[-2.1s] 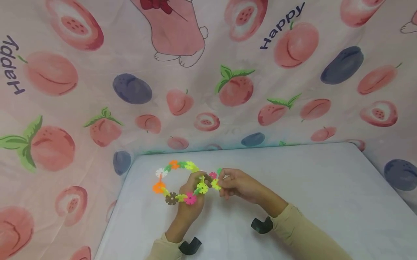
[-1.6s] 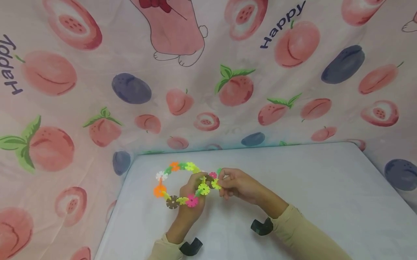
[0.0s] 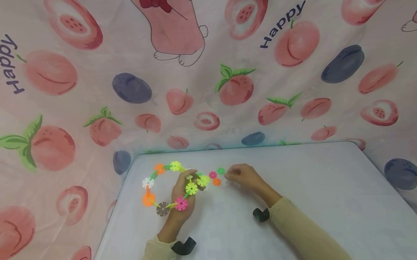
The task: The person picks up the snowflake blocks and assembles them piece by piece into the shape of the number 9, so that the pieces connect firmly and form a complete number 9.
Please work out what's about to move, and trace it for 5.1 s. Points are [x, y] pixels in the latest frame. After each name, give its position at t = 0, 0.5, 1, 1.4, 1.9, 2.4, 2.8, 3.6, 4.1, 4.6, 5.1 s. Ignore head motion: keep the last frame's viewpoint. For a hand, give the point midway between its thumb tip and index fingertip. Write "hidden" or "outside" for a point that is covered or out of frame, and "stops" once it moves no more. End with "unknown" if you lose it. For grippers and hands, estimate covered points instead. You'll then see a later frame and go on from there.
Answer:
multicolored snowflake block ring assembly: [173, 188] [174, 187] [174, 187] [175, 188] [175, 187] [175, 188] [176, 186] [179, 189] [179, 192] stops
white snowflake block: [227, 183] [225, 182] [225, 183] [225, 184] [225, 185] [223, 185] [220, 184] [217, 181] stops
right hand: [227, 177] [227, 181] [228, 182] [230, 183] [229, 185] [226, 186] [221, 188] [219, 186] stops

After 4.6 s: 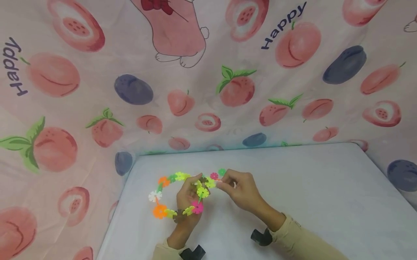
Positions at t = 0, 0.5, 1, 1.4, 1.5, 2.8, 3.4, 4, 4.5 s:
green snowflake block: [222, 173] [222, 173] [222, 173] [222, 173] [222, 172] [227, 184] [223, 187] stops
right hand: [219, 186] [220, 186] [219, 190] [223, 175] [223, 173] [228, 179] [223, 184] stops

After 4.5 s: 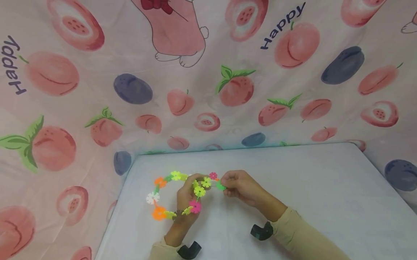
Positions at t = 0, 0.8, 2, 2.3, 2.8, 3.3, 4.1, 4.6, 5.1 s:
multicolored snowflake block ring assembly: [178, 196] [173, 194] [168, 195] [169, 197] stops
white snowflake block: [214, 183] [209, 183] [201, 182] [202, 182] [202, 181] [202, 181] [201, 179] stops
green snowflake block: [221, 186] [215, 187] [207, 185] [209, 183] [208, 182] [208, 182] [207, 180] stops
left hand: [204, 180] [205, 180] [196, 178] [197, 178] [196, 179] [197, 178] stops

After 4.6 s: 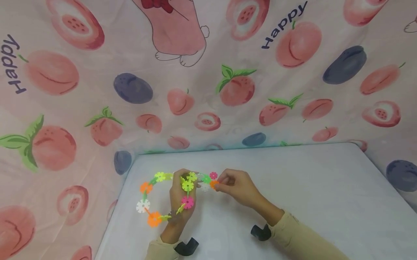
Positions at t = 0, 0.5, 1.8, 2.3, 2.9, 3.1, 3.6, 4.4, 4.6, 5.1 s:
white snowflake block: [200, 178] [199, 177] [201, 178] [202, 179] [198, 178] [195, 176] stops
orange snowflake block: [214, 184] [213, 184] [213, 181] [214, 182] [210, 184] [208, 183] stops
left hand: [196, 176] [195, 175] [196, 179] [197, 177] [194, 177] [191, 176] stops
right hand: [216, 185] [216, 186] [215, 184] [216, 185] [214, 188] [214, 187] [213, 176] [215, 177] [216, 177] [219, 176]

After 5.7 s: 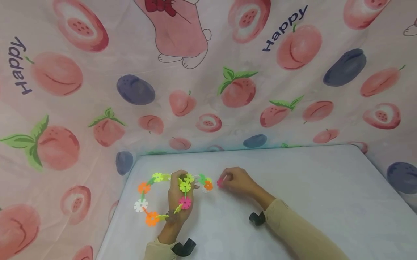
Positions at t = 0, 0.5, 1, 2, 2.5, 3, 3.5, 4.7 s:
white snowflake block: [196, 178] [195, 176] [196, 176] [198, 176] [198, 178] [198, 177] [199, 178] [186, 176]
green snowflake block: [203, 179] [202, 178] [202, 178] [204, 178] [204, 178] [204, 177] [205, 178] [193, 176]
orange snowflake block: [208, 185] [208, 184] [209, 182] [210, 182] [211, 183] [211, 182] [212, 182] [200, 179]
pink snowflake block: [220, 183] [219, 186] [219, 186] [216, 189] [217, 190] [217, 188] [217, 188] [206, 184]
left hand: [192, 177] [194, 177] [195, 175] [194, 175] [196, 177] [193, 178] [195, 178] [183, 175]
right hand: [222, 182] [220, 187] [220, 192] [217, 194] [219, 195] [219, 193] [219, 193] [214, 182]

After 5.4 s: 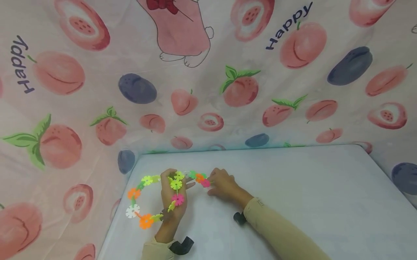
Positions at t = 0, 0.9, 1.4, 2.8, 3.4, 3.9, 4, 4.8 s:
multicolored snowflake block ring assembly: [162, 198] [164, 197] [166, 197] [165, 198] [168, 202] [169, 203] [169, 203] [164, 201]
white snowflake block: [208, 189] [217, 189] [222, 186] [218, 184] [217, 183] [217, 185] [217, 185] [212, 188]
right hand: [208, 188] [216, 191] [221, 187] [218, 187] [218, 185] [217, 187] [217, 188] [215, 174]

